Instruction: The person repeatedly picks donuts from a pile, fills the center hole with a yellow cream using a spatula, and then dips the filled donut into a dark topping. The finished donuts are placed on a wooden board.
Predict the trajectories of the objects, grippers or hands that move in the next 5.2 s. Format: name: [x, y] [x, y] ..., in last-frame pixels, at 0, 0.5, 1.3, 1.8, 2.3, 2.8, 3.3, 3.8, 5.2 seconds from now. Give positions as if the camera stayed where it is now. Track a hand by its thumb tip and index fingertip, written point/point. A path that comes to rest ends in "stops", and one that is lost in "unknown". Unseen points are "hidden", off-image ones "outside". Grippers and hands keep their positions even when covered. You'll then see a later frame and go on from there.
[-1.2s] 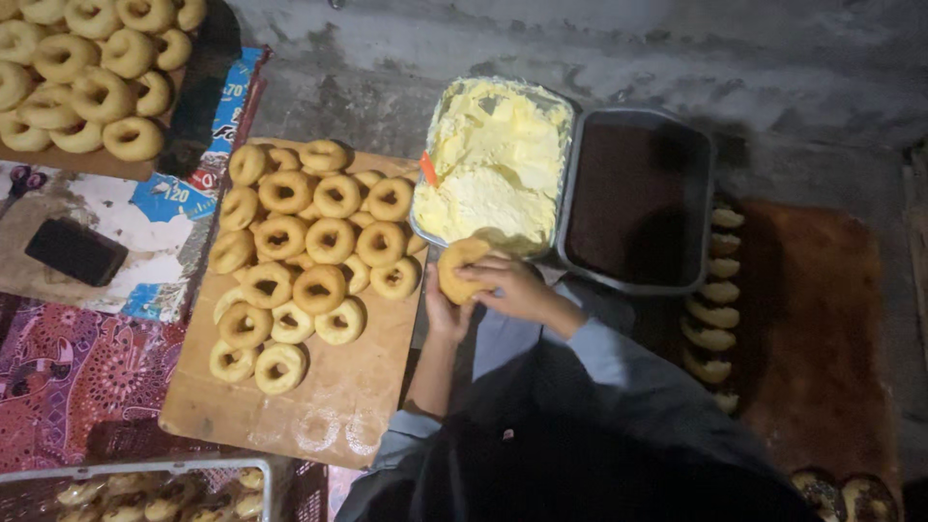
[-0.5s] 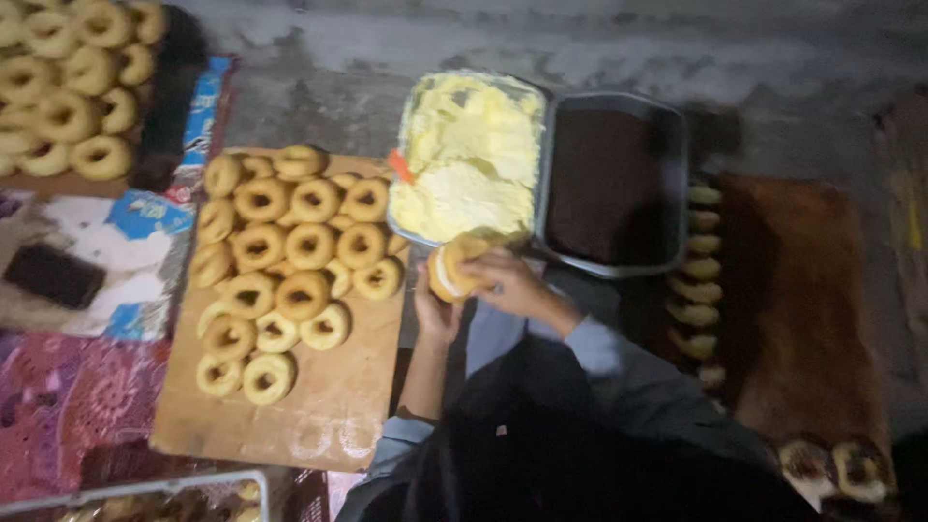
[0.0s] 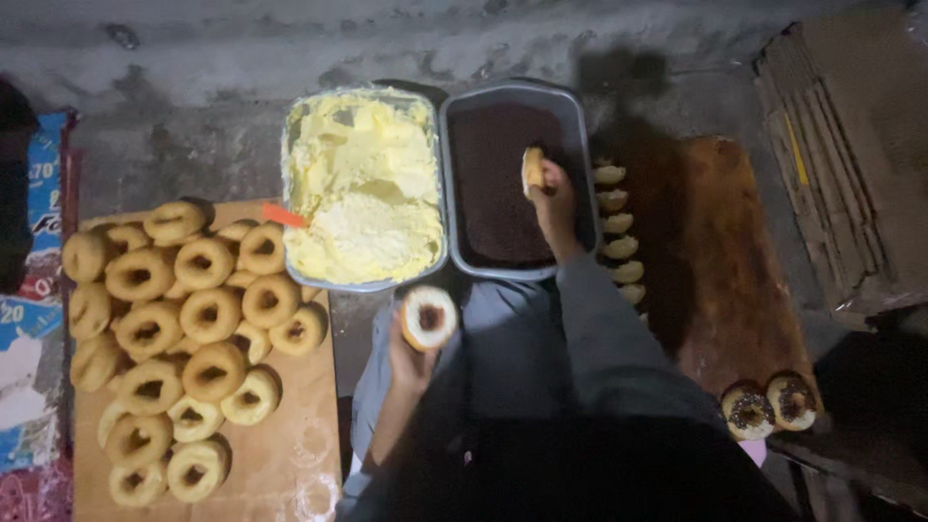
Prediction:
ring donut with cream and chocolate sprinkles: [532, 173] [573, 218] [702, 393] hidden hidden hidden hidden [678, 356] hidden
ring donut with cream and chocolate sprinkles: [428, 316] [417, 313] [434, 327] [468, 338] [542, 175] [546, 216] [720, 339] hidden hidden
left hand: [394, 312]/[421, 295] [385, 310]/[410, 294] [398, 316]/[432, 300] [437, 326]/[472, 319] [400, 313]/[423, 304] [399, 305]/[426, 297] [400, 313]/[418, 303] [402, 313]/[417, 300] [361, 357]/[369, 347]
right hand: [524, 188]/[529, 163] [599, 228]/[595, 216] [733, 396]/[739, 390] [709, 366]/[723, 358] [539, 190]/[547, 174] [571, 213]/[567, 206] [735, 351]/[752, 338] [680, 402]/[691, 395] [651, 328]/[691, 307]

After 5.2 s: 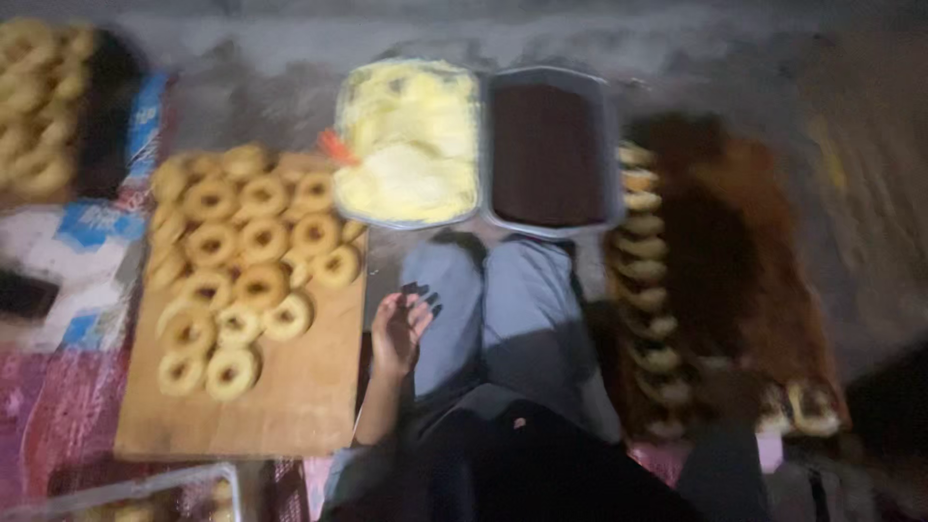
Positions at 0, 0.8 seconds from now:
plain pale ring donut: [231, 373] [158, 336]
left hand: [388, 306]/[396, 299] [184, 338]/[141, 367]
right hand: [671, 319]/[715, 303] [590, 274]/[612, 257]

